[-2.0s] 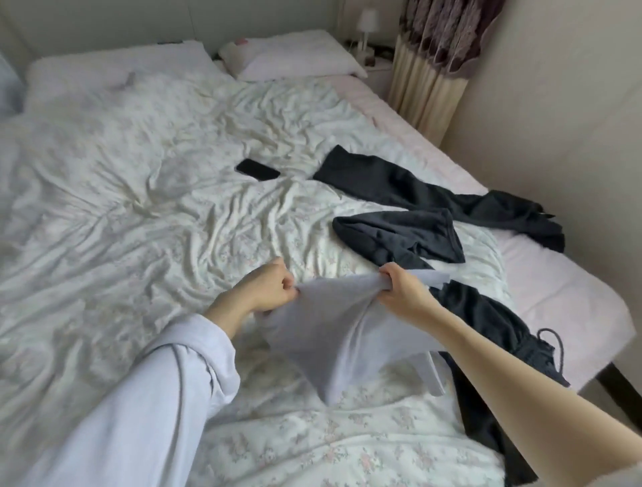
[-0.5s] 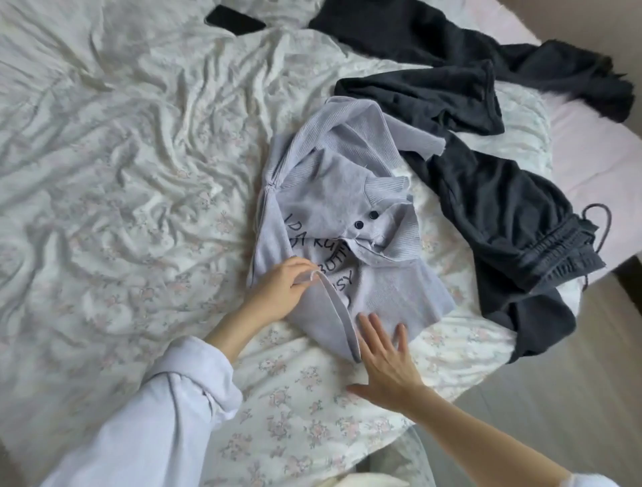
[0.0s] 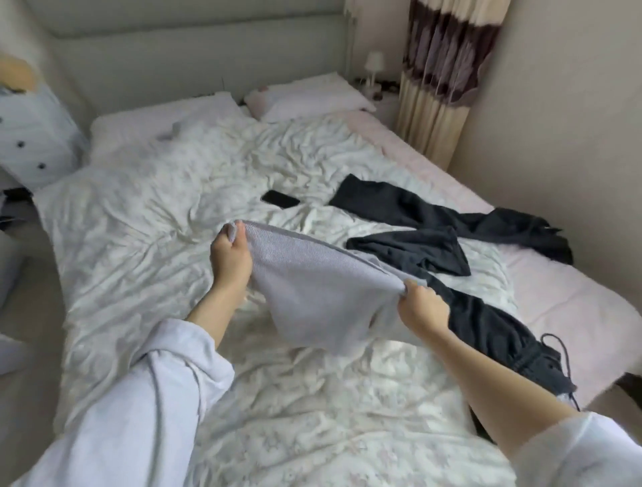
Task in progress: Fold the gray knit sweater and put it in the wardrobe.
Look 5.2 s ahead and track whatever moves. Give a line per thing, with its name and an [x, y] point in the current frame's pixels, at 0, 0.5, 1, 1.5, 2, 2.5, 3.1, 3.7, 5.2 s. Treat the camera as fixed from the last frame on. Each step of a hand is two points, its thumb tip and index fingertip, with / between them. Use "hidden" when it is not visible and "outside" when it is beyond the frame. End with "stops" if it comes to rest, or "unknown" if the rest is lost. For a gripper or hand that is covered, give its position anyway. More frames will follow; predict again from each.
gray knit sweater: [321, 291] [253, 41] [318, 346] [343, 408] [345, 412] [345, 378] [356, 356] [371, 347] [341, 372]
left hand: [238, 222]/[243, 242] outside [251, 426]/[239, 449] outside [303, 405]/[302, 392] [357, 304]/[357, 285] [364, 293]/[363, 288] [378, 289]/[370, 285] [263, 323]/[274, 336]
right hand: [410, 292]/[406, 291] outside [429, 388]/[411, 379] outside [417, 387]/[405, 373] [398, 306]/[396, 304] [396, 305]/[405, 298] [476, 269]/[477, 268] [364, 354]/[354, 336]

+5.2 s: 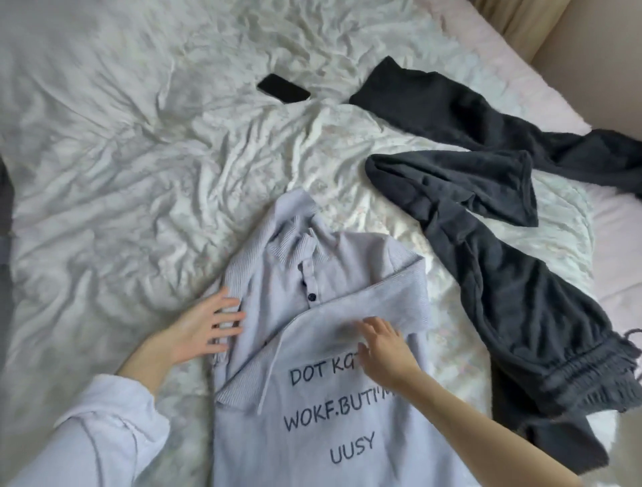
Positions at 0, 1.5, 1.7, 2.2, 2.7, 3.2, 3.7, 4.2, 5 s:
gray knit sweater: [326, 356] [294, 366] [267, 376] [308, 368] [319, 370] [313, 366] [317, 360] [317, 340] [320, 411]
left hand: [229, 287]/[245, 301] [38, 358]/[46, 341] [56, 313]/[27, 298] [237, 325]/[240, 305] [272, 351]/[266, 298] [237, 311]/[230, 314] [255, 280]/[237, 254] [240, 245]/[240, 249] [255, 352]/[251, 350]
right hand: [360, 337]/[351, 311] [268, 324]/[258, 324] [249, 300]/[244, 304] [403, 304]/[372, 297] [358, 278]/[379, 257] [413, 313]/[414, 294] [388, 279]/[389, 257] [366, 233]/[366, 236] [377, 331]/[368, 318]

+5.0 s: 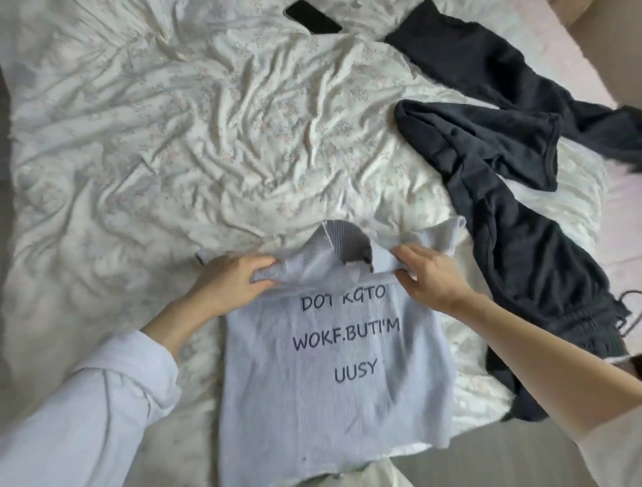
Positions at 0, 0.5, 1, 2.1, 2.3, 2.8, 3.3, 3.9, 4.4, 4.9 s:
gray knit sweater: [339, 336] [347, 393] [347, 417] [341, 405] [344, 381] [356, 293] [355, 292] [289, 295] [282, 301] [268, 304]
left hand: [279, 276]/[275, 274] [263, 466]/[293, 449] [281, 455]/[279, 435] [266, 353]/[249, 319] [270, 315]/[257, 301] [305, 268]/[297, 230] [317, 282]/[307, 250] [253, 255]/[229, 245] [255, 263]/[241, 268] [193, 257]/[204, 269]
right hand: [400, 270]/[394, 256] [432, 437]/[403, 423] [411, 442]/[396, 418] [427, 356]/[437, 340] [430, 304]/[445, 297] [435, 228]/[446, 240] [434, 252]/[440, 259] [284, 303]/[284, 285] [305, 268]/[296, 247] [263, 272]/[256, 243]

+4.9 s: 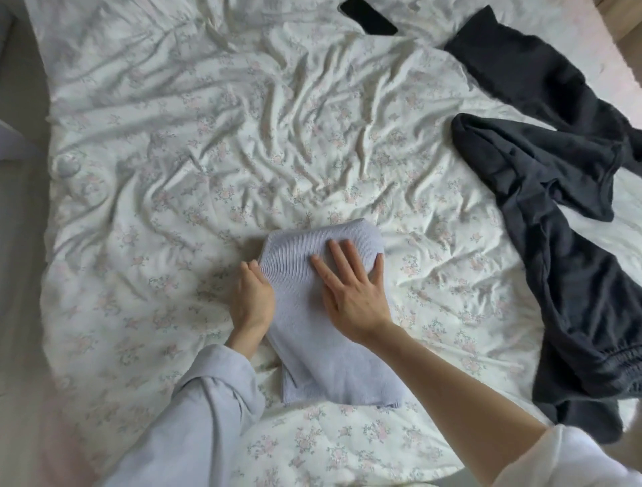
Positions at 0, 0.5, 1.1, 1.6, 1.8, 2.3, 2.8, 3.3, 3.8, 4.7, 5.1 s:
gray knit sweater: [323, 316] [324, 322] [326, 320] [338, 306] [348, 284] [350, 278] [350, 270] [317, 261] outside hidden hidden
left hand: [249, 262]/[255, 273] [285, 310]/[275, 318] [337, 266]/[333, 227] [335, 258]/[309, 240] [312, 265]/[275, 244] [316, 254]/[300, 206] [319, 245]/[311, 209] [272, 248]/[242, 217] unknown
right hand: [323, 284]/[315, 253] [323, 286]/[316, 257] [359, 364]/[357, 331] [406, 321]/[418, 322] [409, 261]/[447, 245] [404, 274]/[444, 260] [412, 256]/[427, 227] [388, 230]/[385, 223] outside unknown

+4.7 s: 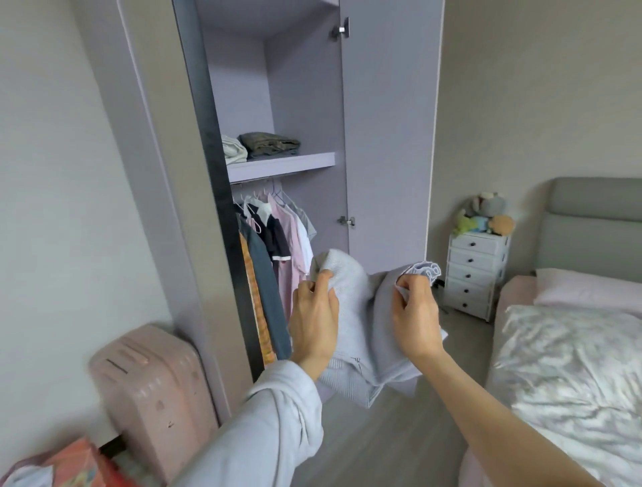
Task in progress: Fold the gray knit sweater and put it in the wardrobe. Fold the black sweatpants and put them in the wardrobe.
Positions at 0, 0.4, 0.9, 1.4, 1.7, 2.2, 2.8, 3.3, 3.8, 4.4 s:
gray knit sweater: [363, 326] [358, 225] [294, 133] [216, 90] [198, 125] [216, 109] hidden hidden hidden hidden
left hand: [329, 287]/[327, 267] [330, 198]/[329, 186] [268, 114]/[264, 105] [173, 63]/[164, 54] [182, 107]/[174, 111] [197, 81]/[189, 71] [326, 348]/[315, 360] outside unknown
right hand: [399, 287]/[398, 289] [384, 199]/[383, 200] [315, 112]/[316, 115] [242, 72]/[243, 72] [223, 119]/[225, 121] [230, 94]/[222, 90] [306, 321]/[311, 328] outside unknown

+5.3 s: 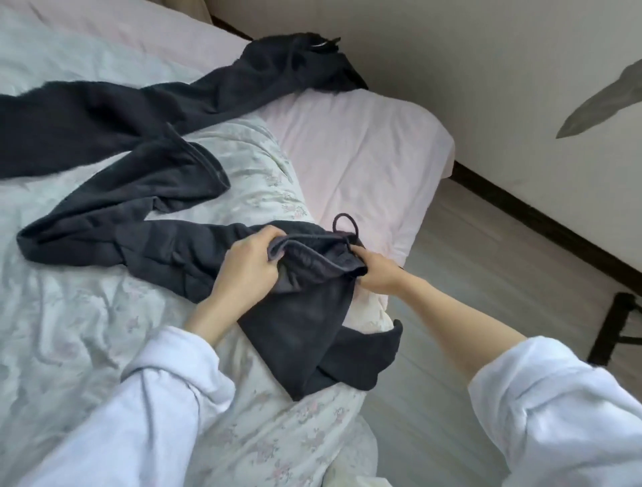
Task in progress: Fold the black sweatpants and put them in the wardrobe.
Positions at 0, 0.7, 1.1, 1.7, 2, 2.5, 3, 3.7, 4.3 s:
black drawstring sweatpants: [211, 263] hidden hidden hidden hidden hidden hidden outside [37, 348]

